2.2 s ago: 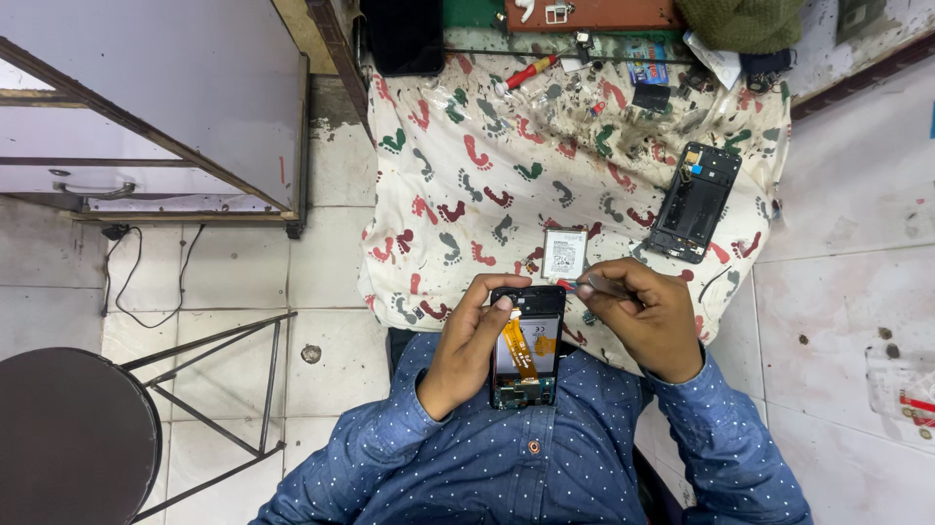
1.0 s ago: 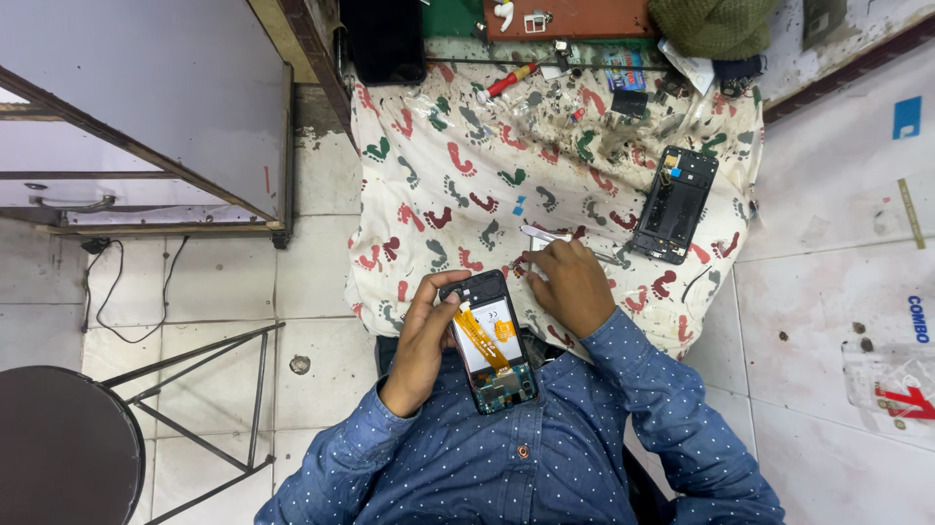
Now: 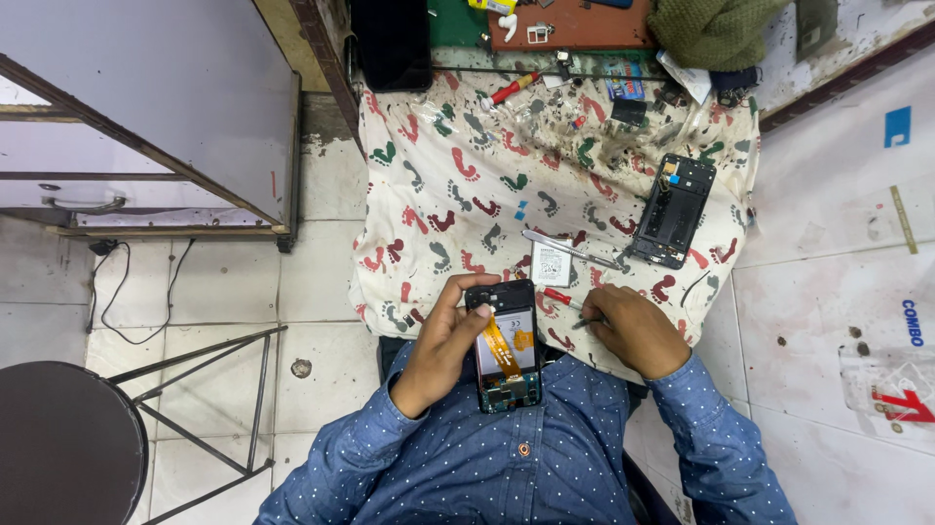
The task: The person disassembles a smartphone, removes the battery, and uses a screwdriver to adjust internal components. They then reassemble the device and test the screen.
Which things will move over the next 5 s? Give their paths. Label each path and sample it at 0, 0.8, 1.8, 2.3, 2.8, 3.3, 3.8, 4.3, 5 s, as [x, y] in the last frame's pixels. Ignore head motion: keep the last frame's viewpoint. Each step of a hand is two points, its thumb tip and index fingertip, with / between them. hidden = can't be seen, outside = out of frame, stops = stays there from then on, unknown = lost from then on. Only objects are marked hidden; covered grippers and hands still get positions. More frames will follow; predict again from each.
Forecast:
opened smartphone with orange flex cable: [505, 346] [521, 353] [595, 464] [541, 409] [536, 386] [533, 382] [535, 389] stops
small green circuit board: [586, 321] [511, 307] [590, 410] [535, 355] [530, 333] [527, 336] [527, 354] stops
left hand: [486, 310]/[496, 282] [517, 331]/[521, 285] [581, 407]/[605, 396] [522, 355]/[546, 338] [510, 331]/[537, 313] [509, 334]/[531, 314] [516, 372]/[537, 321] [519, 359]/[537, 326] [521, 365]/[535, 312]
right hand: [593, 323]/[589, 312] [529, 316]/[528, 299] [607, 420]/[607, 401] [555, 365]/[554, 344] [548, 338]/[552, 319] [542, 338]/[555, 300] [546, 354]/[565, 312] stops

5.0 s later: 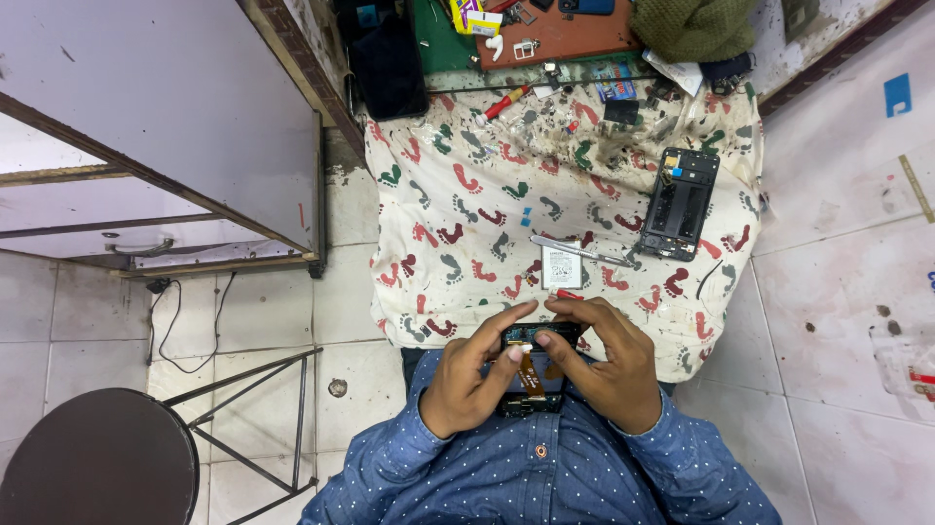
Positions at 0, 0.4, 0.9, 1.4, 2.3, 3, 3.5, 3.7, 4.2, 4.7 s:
small green circuit board: [522, 335] [525, 325] [526, 318] [528, 316] [527, 327] [521, 333] [526, 350] [527, 356] [524, 368] [526, 373]
left hand: [514, 350]/[525, 301] [508, 389]/[505, 301] [502, 398]/[505, 312] [501, 397]/[508, 318] [506, 354]/[508, 355] [503, 343]/[503, 341] [514, 363]/[510, 361] [515, 365]/[509, 365] [517, 375]/[500, 377] [519, 379]/[496, 384]
right hand: [542, 339]/[556, 302] [544, 331]/[556, 297] [547, 322]/[558, 290] [548, 320]/[559, 288] [548, 328]/[548, 309] [541, 336]/[543, 317] [532, 368]/[538, 350] [533, 373]/[538, 356] [524, 386]/[529, 369] [526, 393]/[532, 375]

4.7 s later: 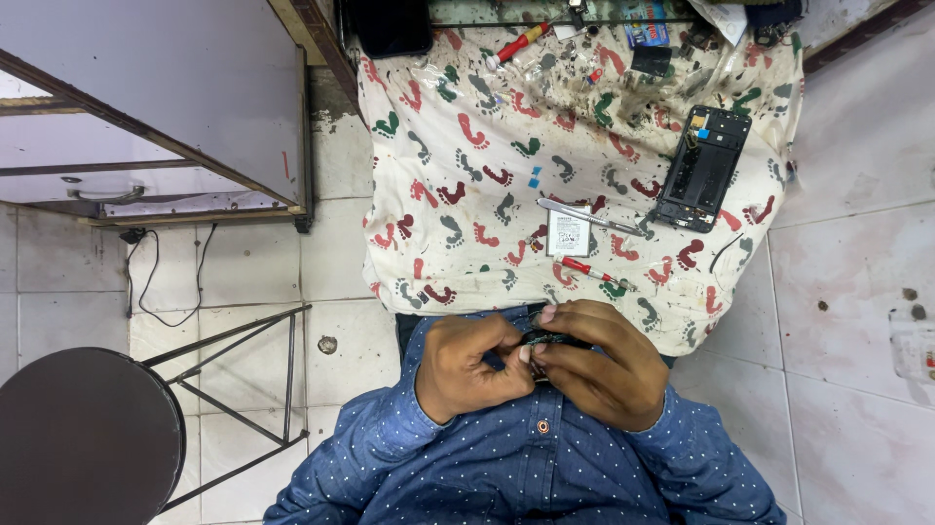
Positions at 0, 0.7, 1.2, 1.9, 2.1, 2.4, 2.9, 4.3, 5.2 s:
opened smartphone with orange flex cable: [542, 354] [547, 369] [558, 376] [564, 384] [565, 385] [566, 382] [571, 383] [574, 396] [576, 393]
small green circuit board: [539, 340] [547, 359] [550, 369] [555, 376] [558, 376] [557, 375] [557, 377] [554, 392] [558, 388]
left hand: [531, 345]/[506, 350] [540, 368]/[523, 362] [535, 376]/[535, 363] [550, 382]/[538, 370] [554, 384]/[539, 373] [552, 381]/[537, 367] [545, 379]/[536, 362] [544, 388]/[546, 369] [548, 390]/[553, 367]
right hand: [539, 361]/[548, 344] [546, 372]/[585, 351] [548, 381]/[584, 362] [550, 387]/[577, 352] [550, 390]/[576, 352] [553, 387]/[580, 347] [561, 394]/[591, 356] [567, 406]/[605, 364] [567, 407]/[607, 365]

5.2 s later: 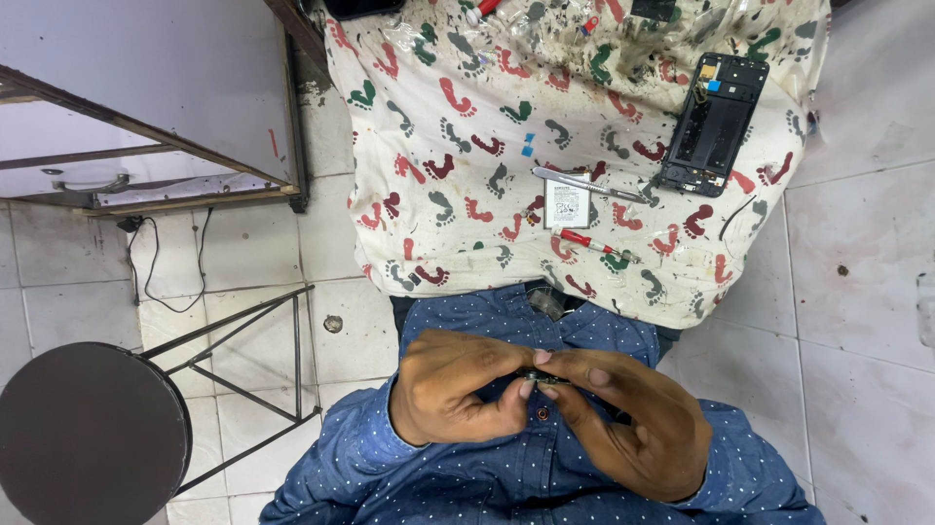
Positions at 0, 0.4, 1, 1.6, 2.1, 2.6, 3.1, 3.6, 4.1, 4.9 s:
opened smartphone with orange flex cable: [558, 381] [558, 382] [558, 381] [541, 320] [537, 306] [560, 344] [564, 353] [568, 370] [562, 382] [559, 379]
small green circuit board: [539, 376] [539, 378] [542, 375] [532, 289] [511, 246] [528, 314] [532, 328] [536, 349] [529, 366] [526, 359]
left hand: [529, 377]/[534, 354] [530, 378]/[531, 356] [524, 385]/[536, 354] [512, 303]/[513, 292] [483, 269]/[464, 249] [502, 318]/[488, 308] [502, 328]/[506, 288] [505, 346]/[508, 317] [500, 360]/[504, 336] [502, 350]/[504, 327]
right hand: [551, 393]/[587, 352] [551, 393]/[592, 349] [553, 390]/[591, 348] [543, 302]/[582, 255] [541, 322]/[589, 240] [550, 374]/[633, 338] [554, 383]/[641, 349] [562, 392]/[647, 369] [552, 404]/[642, 389] [554, 398]/[631, 373]

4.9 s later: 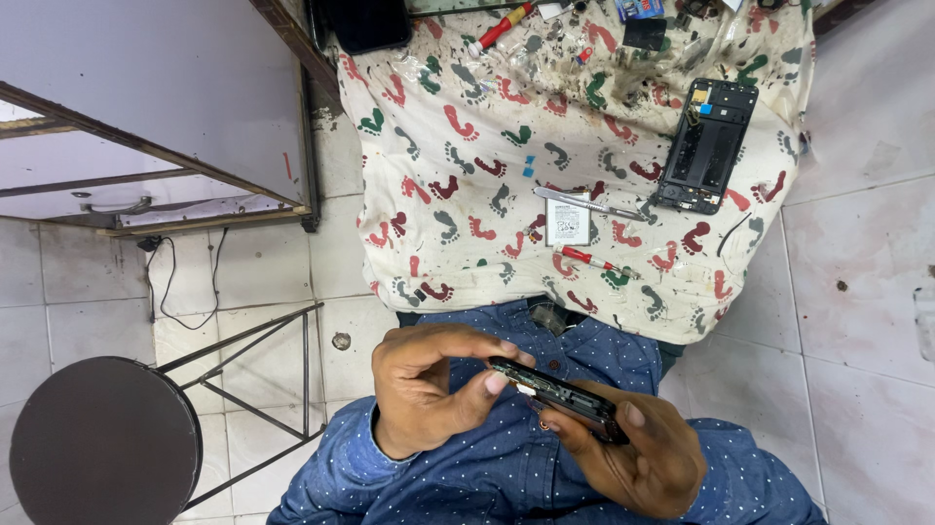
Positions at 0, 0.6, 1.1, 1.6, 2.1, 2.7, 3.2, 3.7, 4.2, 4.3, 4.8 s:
opened smartphone with orange flex cable: [558, 398] [559, 402] [558, 403] [551, 402] [551, 409] [553, 398] [541, 347] [487, 320] [490, 324] [492, 323] [502, 321]
small green circuit board: [526, 379] [527, 385] [527, 387] [520, 388] [519, 394] [520, 379] [509, 296] [465, 268] [471, 269] [473, 268] [482, 263]
left hand: [503, 370]/[504, 348] [501, 376]/[505, 350] [503, 378]/[506, 353] [500, 380]/[501, 355] [495, 383]/[500, 363] [495, 374]/[500, 342] [489, 316]/[491, 282] [455, 277]/[455, 256] [459, 277]/[461, 257] [460, 278]/[460, 256] [466, 274]/[474, 244]
right hand: [555, 418]/[627, 393] [555, 420]/[634, 403] [554, 424]/[631, 403] [547, 421]/[626, 401] [543, 426]/[626, 404] [548, 420]/[618, 378] [543, 363]/[588, 276] [590, 250]/[588, 239] [534, 238]/[535, 227] [535, 236]/[539, 231] [586, 276]/[584, 255]

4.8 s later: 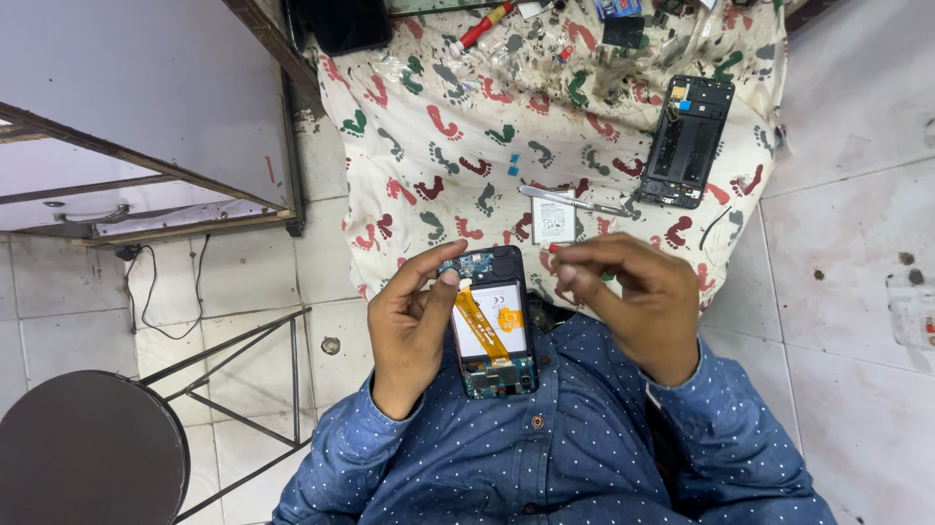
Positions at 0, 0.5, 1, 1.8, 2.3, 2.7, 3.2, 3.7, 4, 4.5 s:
opened smartphone with orange flex cable: [489, 322] [515, 302] [542, 311] [553, 363] [514, 338] [488, 295] [472, 297] [465, 306] [460, 298] [482, 303]
small green circuit board: [467, 265] [494, 260] [531, 300] [547, 357] [491, 289] [440, 254] [430, 254] [432, 258] [425, 252] [463, 250]
left hand: [451, 277]/[458, 247] [473, 278]/[473, 248] [503, 316]/[504, 294] [530, 355]/[512, 345] [487, 295]/[481, 274] [437, 263]/[433, 239] [426, 263]/[429, 242] [428, 275]/[426, 242] [442, 284]/[415, 240] [471, 282]/[459, 234]
right hand: [571, 275]/[568, 254] [522, 287]/[530, 269] [543, 318]/[577, 299] [541, 366]/[619, 368] [523, 345]/[571, 278] [523, 352]/[520, 262] [518, 328]/[505, 273] [505, 233]/[505, 223] [513, 237]/[512, 228] [496, 358]/[469, 342]

